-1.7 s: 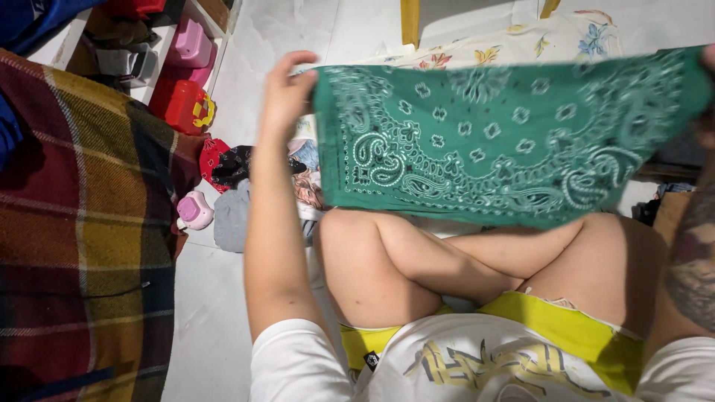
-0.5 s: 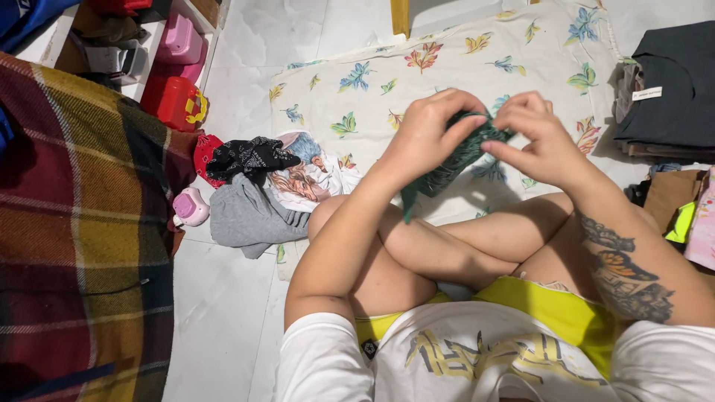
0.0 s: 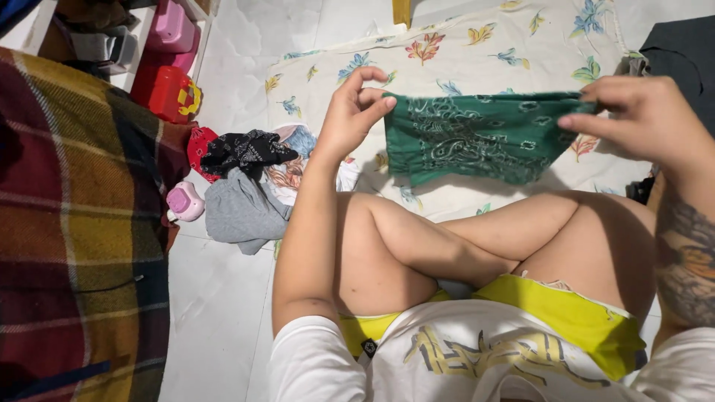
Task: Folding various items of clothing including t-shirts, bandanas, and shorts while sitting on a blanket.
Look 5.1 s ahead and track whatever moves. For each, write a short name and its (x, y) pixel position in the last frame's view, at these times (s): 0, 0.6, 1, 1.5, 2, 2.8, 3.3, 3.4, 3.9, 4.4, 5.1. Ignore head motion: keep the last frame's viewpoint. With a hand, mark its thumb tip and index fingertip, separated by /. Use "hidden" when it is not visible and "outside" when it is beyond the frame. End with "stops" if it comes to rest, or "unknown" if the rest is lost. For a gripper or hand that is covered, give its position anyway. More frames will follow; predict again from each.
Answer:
green paisley bandana: (480, 136) (475, 88) (466, 157) (473, 148) (480, 153) outside outside outside outside hidden hidden
left hand: (392, 99)/(387, 84) (406, 118)/(411, 113) (417, 177)/(418, 175) (428, 145)/(421, 139) (439, 154)/(426, 144) (656, 273)/outside outside outside (691, 358)/(691, 330) (597, 266)/(616, 248) (229, 172)/(228, 165)
right hand: (568, 127)/(575, 113) (537, 130)/(538, 126) (522, 190)/(519, 183) (521, 149)/(531, 152) (512, 160)/(524, 156) outside outside outside (668, 337)/outside (604, 253)/(606, 244) (382, 202)/(383, 196)

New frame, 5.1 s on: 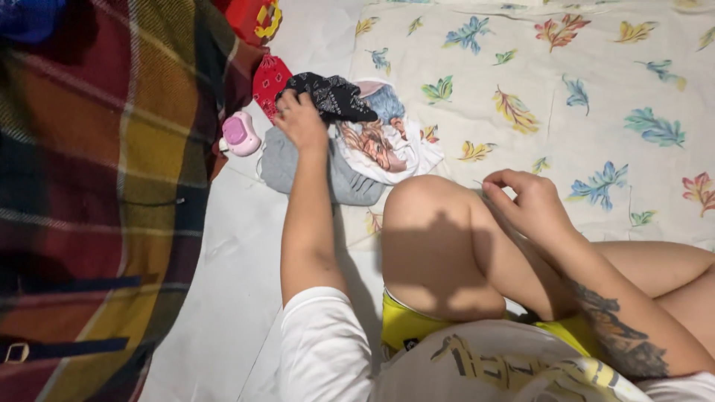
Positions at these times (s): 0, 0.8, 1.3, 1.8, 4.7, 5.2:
black paisley bandana: (330, 97) (682, 135) (662, 135) (616, 168) (690, 134) (604, 186)
left hand: (308, 107)/(308, 99) (586, 154)/(578, 135) (571, 58)/(568, 50) (607, 84)/(602, 77) (424, 150)/(444, 137) (411, 163)/(416, 158)
right hand: (488, 188)/(488, 182) outside outside (688, 174)/(667, 165) unknown

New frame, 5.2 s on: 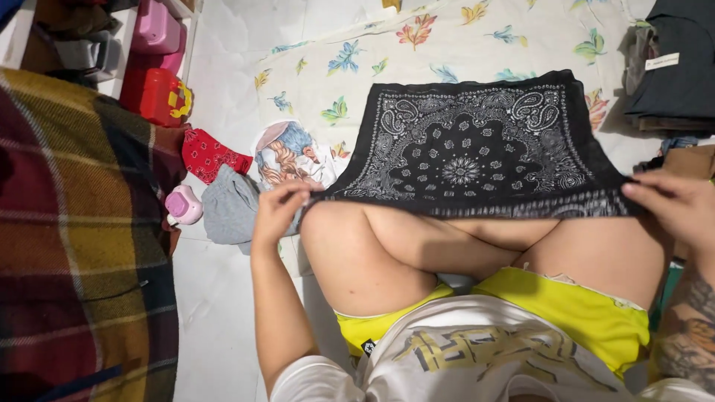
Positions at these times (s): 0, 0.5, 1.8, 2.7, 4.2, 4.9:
black paisley bandana: (469, 151) (465, 138) (470, 117) (458, 140) (462, 114) (464, 116)
left hand: (308, 191)/(311, 185) (357, 90)/(356, 85) (335, 79)/(332, 76) (317, 90)/(315, 74) (421, 163)/(422, 130) (407, 76)/(411, 68)
right hand: (626, 187)/(626, 182) (579, 99)/(580, 100) (633, 65)/(639, 59) (602, 65)/(612, 52) (429, 146)/(433, 123) (468, 171)/(462, 175)

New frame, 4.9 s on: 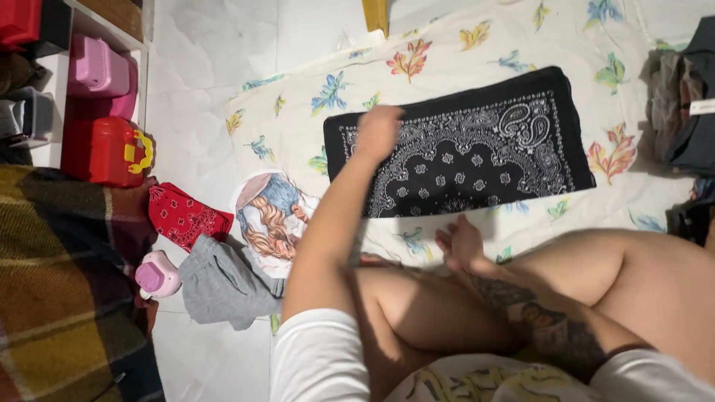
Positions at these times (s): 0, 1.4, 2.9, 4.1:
black paisley bandana: (458, 151) (454, 101) (447, 165) (443, 166)
left hand: (393, 118)/(396, 108) (369, 24)/(353, 9) (409, 150)/(381, 148) (407, 162)/(393, 137)
right hand: (469, 210)/(462, 212) (569, 14)/(567, 3) (503, 148)/(516, 140) (461, 134)/(468, 107)

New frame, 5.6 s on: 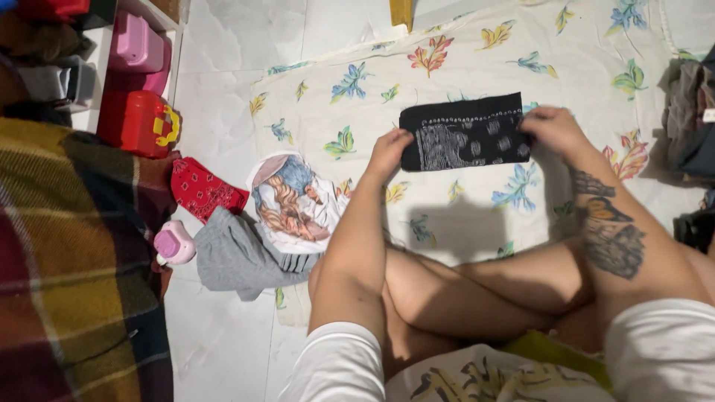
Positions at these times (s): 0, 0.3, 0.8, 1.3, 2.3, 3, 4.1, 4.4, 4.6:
black paisley bandana: (464, 133) (464, 133) (461, 129) (459, 124) (583, 143) outside outside outside outside
left hand: (411, 147)/(414, 145) (423, 143)/(424, 145) (413, 128)/(405, 128) (449, 134)/(442, 108) (480, 117)/(473, 109) outside outside/(684, 353) outside/(675, 326) outside
right hand: (522, 129)/(522, 127) (515, 121)/(524, 112) (515, 108)/(524, 90) (449, 129)/(450, 103) (660, 117)/(668, 105) unknown

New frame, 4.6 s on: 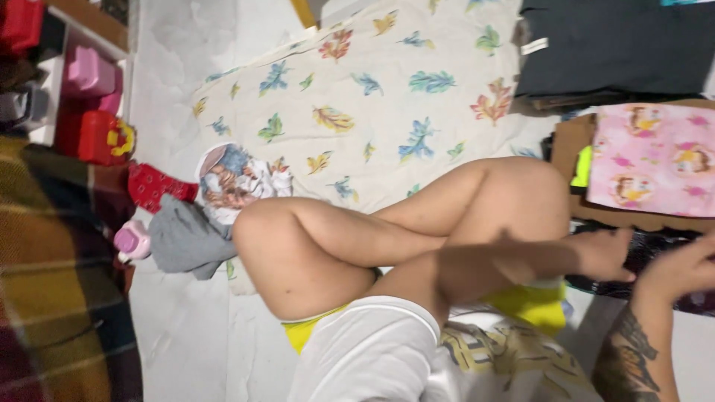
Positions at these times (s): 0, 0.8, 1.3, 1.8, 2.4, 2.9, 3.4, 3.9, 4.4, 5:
red paisley bandana: (156, 185) (156, 185) (166, 183) (206, 91) (452, 132) (674, 279) (648, 260) (599, 235) (599, 235) hidden
left hand: (630, 276)/(616, 222) (241, 159)/(241, 147) (203, 188)/(188, 188) (228, 84)/(223, 70) (387, 122)/(391, 91) (598, 259)/(604, 225) (596, 253)/(612, 239) (575, 246)/(578, 229) (361, 167)/(354, 143) (221, 174)/(196, 182)
right hand: (707, 239)/(697, 241) (232, 189)/(227, 158) (251, 197)/(252, 196) (305, 112)/(274, 140) (532, 139)/(539, 124) outside (614, 241)/(656, 233) outside (355, 144)/(355, 140) (243, 170)/(243, 162)

